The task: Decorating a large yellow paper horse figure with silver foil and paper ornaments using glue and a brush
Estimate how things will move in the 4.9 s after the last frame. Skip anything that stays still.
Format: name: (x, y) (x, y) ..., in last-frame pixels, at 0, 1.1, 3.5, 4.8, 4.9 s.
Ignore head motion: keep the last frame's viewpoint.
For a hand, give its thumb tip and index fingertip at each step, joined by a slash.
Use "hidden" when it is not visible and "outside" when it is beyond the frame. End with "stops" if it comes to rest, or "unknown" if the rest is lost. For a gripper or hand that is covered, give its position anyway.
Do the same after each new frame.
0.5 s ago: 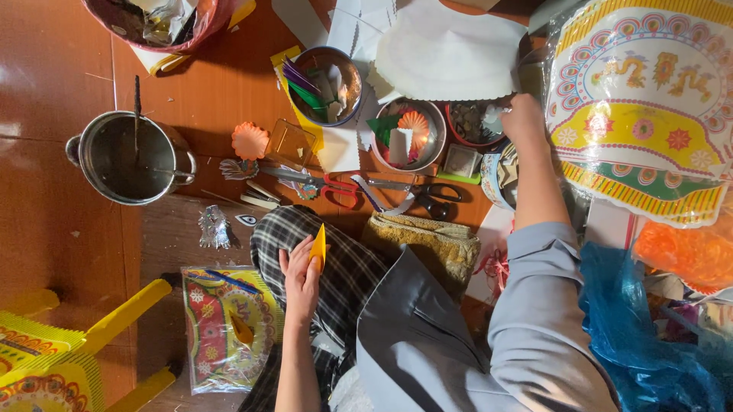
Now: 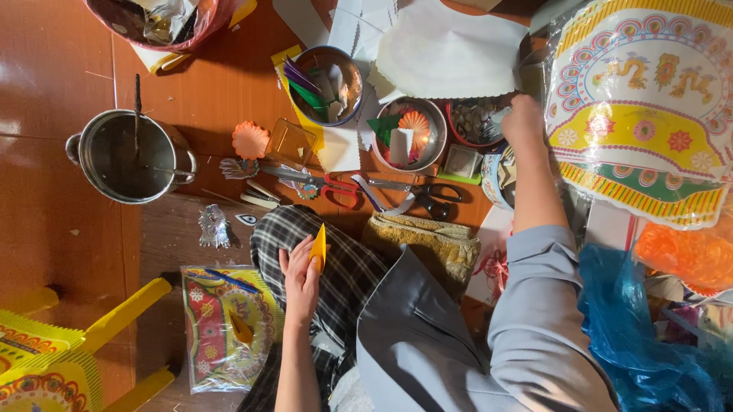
folded yellow paper ear: (318, 246) (317, 249) hidden outside outside
left hand: (314, 256)/(327, 246) (312, 260)/(322, 252) (225, 400)/(238, 401) outside outside
right hand: (510, 115)/(510, 110) (480, 112)/(481, 112) (116, 357)/(98, 341) outside outside

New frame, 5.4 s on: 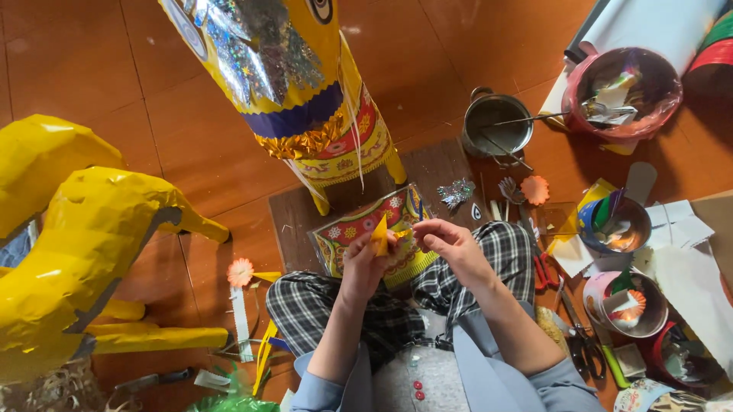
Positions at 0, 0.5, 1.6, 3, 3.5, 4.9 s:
folded yellow paper ear: (380, 236) (403, 238) (407, 224) (411, 228) (408, 229) (412, 260)
left hand: (380, 238)/(388, 240) (393, 246)/(402, 241) (402, 234)/(405, 227) (407, 236)/(411, 236) (403, 238)/(406, 239) (408, 276)/(410, 254)
right hand: (423, 238)/(415, 226) (406, 239)/(405, 231) (408, 227)/(411, 229) (412, 233)/(427, 187) (415, 228)/(432, 184) (416, 242)/(424, 211)

